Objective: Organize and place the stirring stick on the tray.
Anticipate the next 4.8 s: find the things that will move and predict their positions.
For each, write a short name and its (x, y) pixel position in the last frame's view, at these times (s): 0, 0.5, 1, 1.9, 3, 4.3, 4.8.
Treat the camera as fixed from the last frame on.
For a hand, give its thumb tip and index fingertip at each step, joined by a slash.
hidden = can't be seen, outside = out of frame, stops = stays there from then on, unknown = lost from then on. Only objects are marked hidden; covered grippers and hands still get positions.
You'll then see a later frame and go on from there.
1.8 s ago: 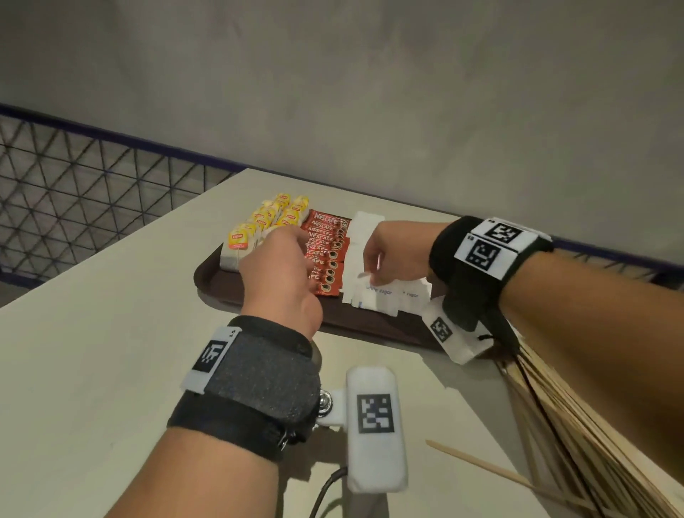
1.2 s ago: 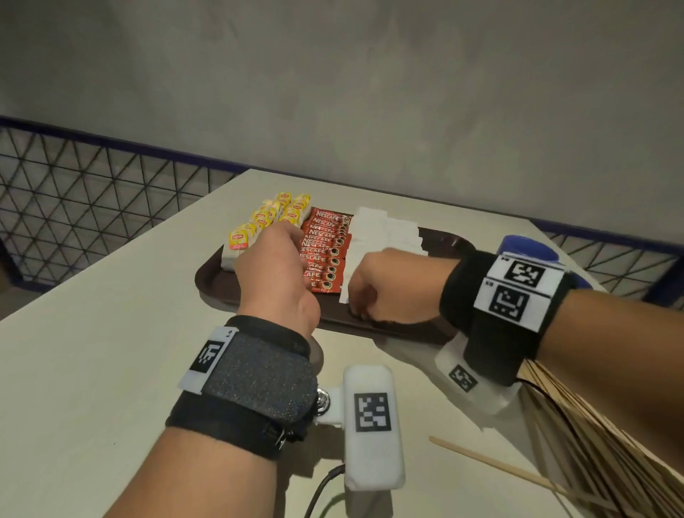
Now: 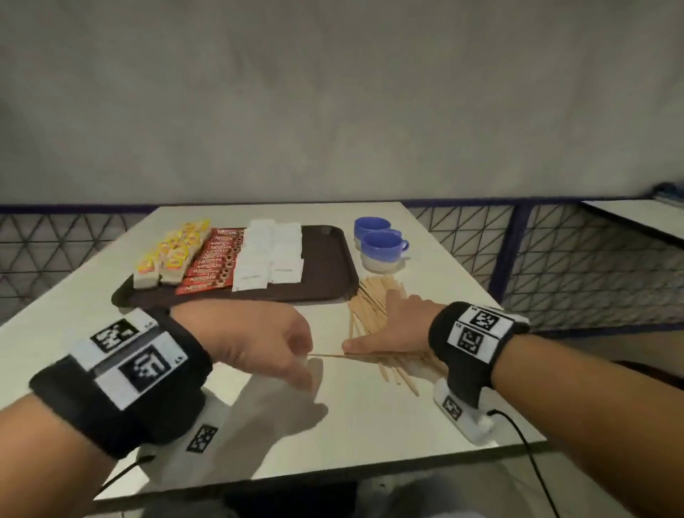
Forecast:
bundle of wooden stirring sticks: (383, 320) (389, 331) (406, 345) (418, 332) (456, 348) (433, 345) (419, 356)
single wooden stirring stick: (347, 356) (355, 365) (406, 381) hidden hidden hidden hidden
left hand: (318, 387)/(308, 361) (296, 400)/(300, 369) (357, 383)/(350, 371) (394, 339)/(389, 335) (401, 325)/(397, 320) (382, 368)/(363, 347) (356, 373)/(362, 349)
right hand: (340, 344)/(384, 303) (366, 336)/(378, 317) (395, 363)/(393, 336) (414, 357)/(416, 320) (454, 371)/(437, 332) (472, 381)/(438, 337) (462, 386)/(422, 347)

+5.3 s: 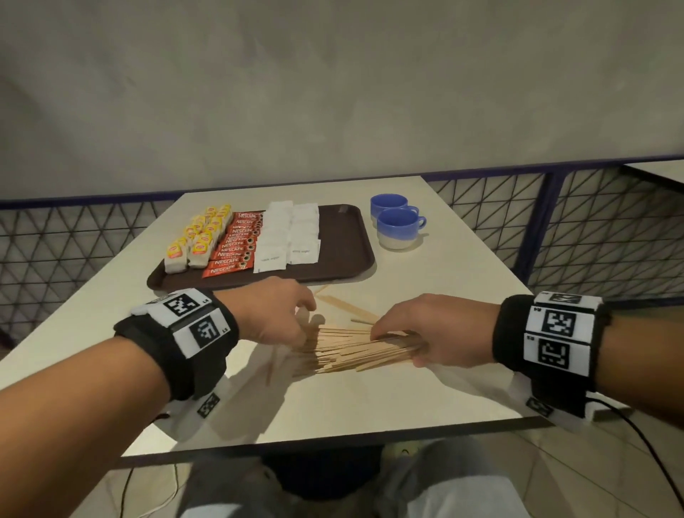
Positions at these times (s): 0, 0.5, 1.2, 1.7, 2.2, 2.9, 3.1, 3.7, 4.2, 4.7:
bundle of wooden stirring sticks: (358, 347) (312, 355) (301, 336) (304, 334) (313, 327) (326, 325) (325, 324) stops
left hand: (306, 338)/(313, 310) (321, 340)/(289, 291) (302, 376)/(276, 329) (291, 364)/(276, 332) (315, 354)/(293, 336) (324, 346)/(311, 319) (323, 344)/(311, 322) (320, 345)/(309, 326) (322, 343)/(314, 327) (318, 341)/(307, 331)
right hand: (407, 359)/(367, 335) (359, 350)/(320, 324) (344, 334)/(316, 319) (334, 333)/(306, 314) (330, 337)/(315, 307) (336, 337)/(327, 312) (333, 341)/(328, 318) (332, 345)/(324, 324) (329, 336)/(329, 321) (323, 333)/(331, 324)

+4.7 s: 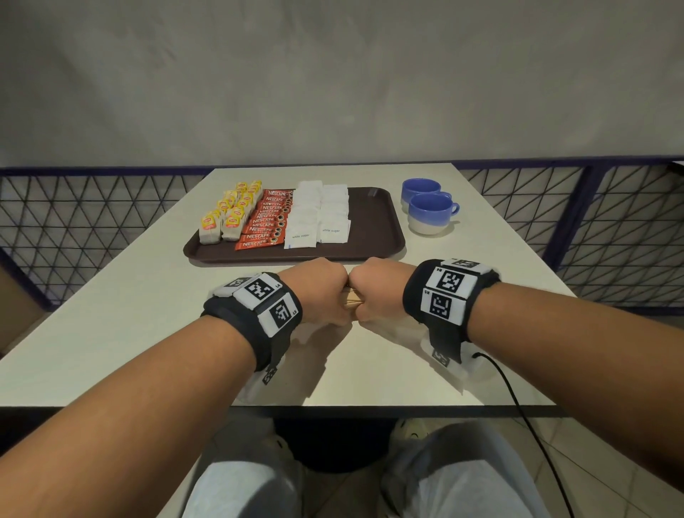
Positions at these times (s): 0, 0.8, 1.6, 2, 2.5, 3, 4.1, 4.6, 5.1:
bundle of wooden stirring sticks: (353, 298) (357, 254) (340, 256) (333, 295) (337, 297) (354, 282) (339, 300) (333, 298) (325, 276)
left hand: (349, 317)/(337, 307) (362, 197)/(332, 186) (370, 132)/(356, 181) (361, 214)/(367, 230) (375, 244)/(356, 261) (394, 181)/(374, 200) (376, 266)/(362, 273) unknown
right hand: (353, 310)/(362, 302) (357, 285)/(371, 280) (303, 272)/(314, 271) (294, 303)/(307, 293) (296, 321)/(310, 305) (318, 328)/(330, 316) (380, 146)/(339, 133) (210, 220)/(239, 235) (233, 221)/(248, 195)

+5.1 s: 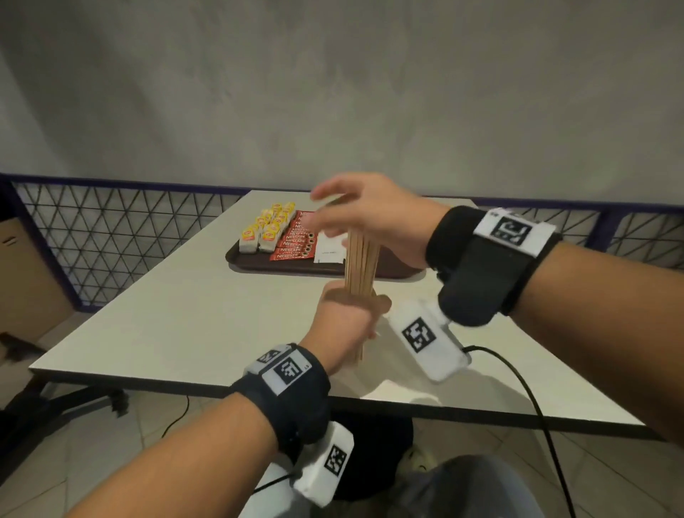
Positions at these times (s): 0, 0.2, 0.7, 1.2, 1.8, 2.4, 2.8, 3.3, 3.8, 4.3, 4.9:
bundle of wooden stirring sticks: (360, 280) (358, 246) (384, 248) (401, 186) (398, 216) (370, 165) (375, 161) (375, 198) (387, 222) (386, 234) (383, 230)
left hand: (387, 302)/(378, 304) (375, 268)/(378, 266) (398, 302)/(383, 298) (402, 255)/(394, 245) (333, 223)/(334, 232) (367, 232)/(363, 236) (360, 228)/(360, 234) (348, 208)/(348, 218) (324, 193)/(326, 201) stops
right hand: (295, 224)/(303, 207) (309, 226)/(323, 209) (353, 204)/(367, 204) (365, 189)/(373, 193) (391, 224)/(390, 223) (351, 163)/(353, 163) (355, 157)/(358, 158) (360, 202)/(365, 201) (385, 234)/(386, 231) (375, 225)/(387, 227) (384, 244)/(380, 238)

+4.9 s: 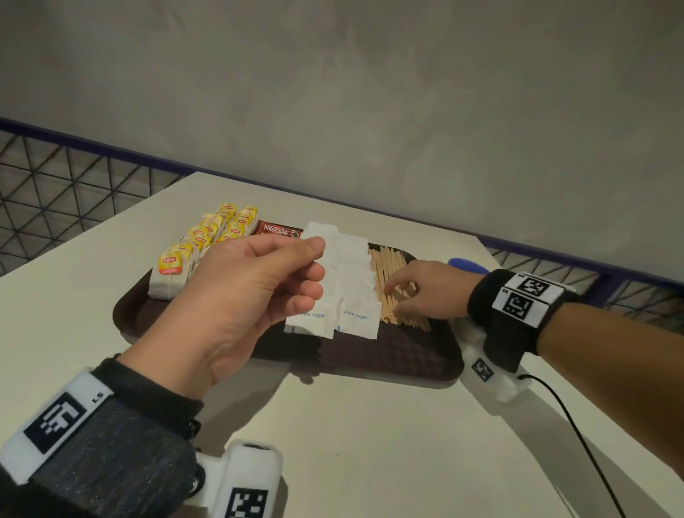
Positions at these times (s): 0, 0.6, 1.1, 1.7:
bundle of wooden stirring sticks: (395, 286) (414, 290) stops
brown tray with packets: (305, 299) (319, 299) (313, 288) (274, 224)
left hand: (323, 244)/(321, 254) (276, 330)/(277, 326) (175, 312)/(186, 305) (164, 238)/(164, 233)
right hand: (392, 307)/(383, 291) (423, 385)/(420, 384) (425, 360)/(412, 368) (346, 271)/(340, 273)

